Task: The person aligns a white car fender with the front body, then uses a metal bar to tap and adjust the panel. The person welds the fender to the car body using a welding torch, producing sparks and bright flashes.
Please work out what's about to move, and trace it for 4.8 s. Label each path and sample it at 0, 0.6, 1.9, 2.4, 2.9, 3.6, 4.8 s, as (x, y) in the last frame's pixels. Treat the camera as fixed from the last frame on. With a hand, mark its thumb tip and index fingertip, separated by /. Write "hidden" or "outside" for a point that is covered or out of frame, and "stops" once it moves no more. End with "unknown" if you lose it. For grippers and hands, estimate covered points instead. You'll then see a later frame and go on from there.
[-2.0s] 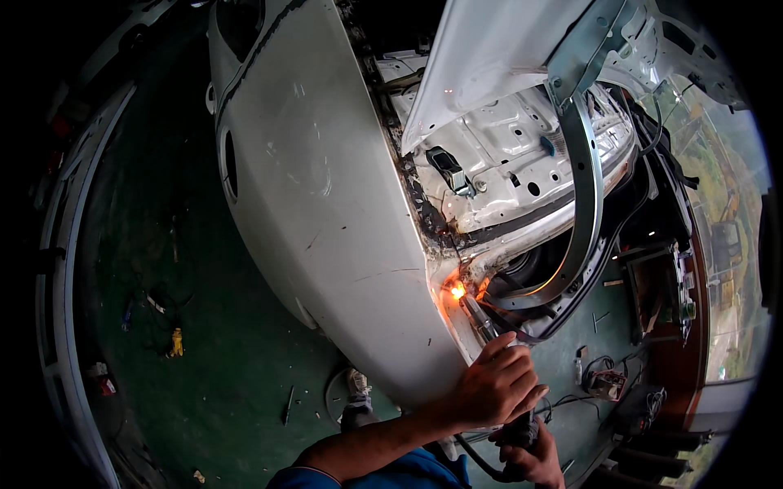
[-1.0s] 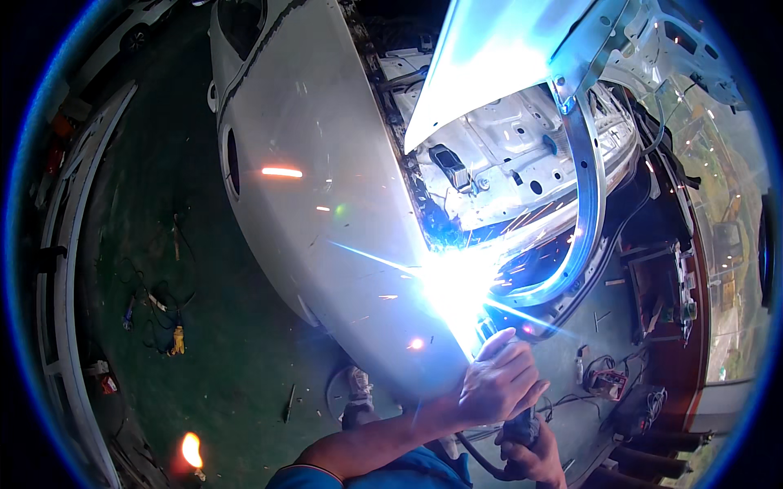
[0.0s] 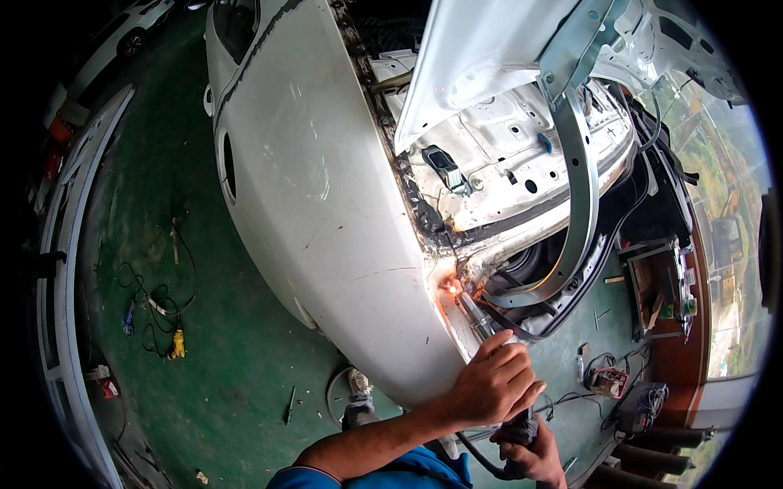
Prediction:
welding torch with metal nozzle and black handle: (486, 333) (486, 334) (505, 404) (530, 396) (542, 371) (541, 357) (503, 356)
left hand: (540, 382)/(527, 381) (539, 382)/(528, 380) (523, 429)/(522, 414) (530, 406)/(508, 404) (522, 396)/(494, 403) (506, 375)/(489, 387) (506, 385)/(473, 400)
right hand: (504, 448)/(509, 425) (503, 447)/(510, 428) (526, 456)/(526, 435) (535, 442)/(532, 421) (538, 427)/(534, 409) (540, 413)/(540, 397) (525, 388)/(523, 375)

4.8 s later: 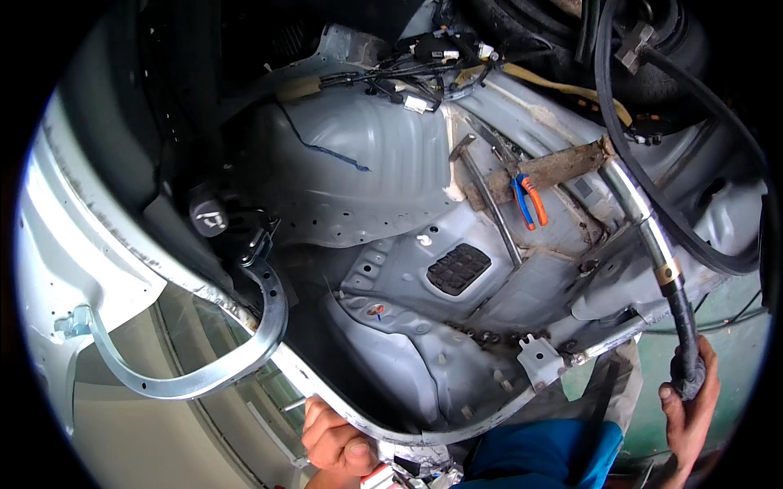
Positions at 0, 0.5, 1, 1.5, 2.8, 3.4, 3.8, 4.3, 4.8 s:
welding torch with metal nozzle and black handle: (670, 281) (667, 276) (655, 264) (640, 250) (710, 322) (749, 344) (740, 365) (691, 411) (677, 398)
left hand: (363, 445)/(359, 425) (357, 442)/(360, 434) (356, 436)/(357, 434) (345, 456)/(362, 427) (364, 375)/(323, 344) (395, 407)/(355, 363) (398, 416)/(354, 383) (397, 407)/(362, 378) (395, 398)/(362, 367)

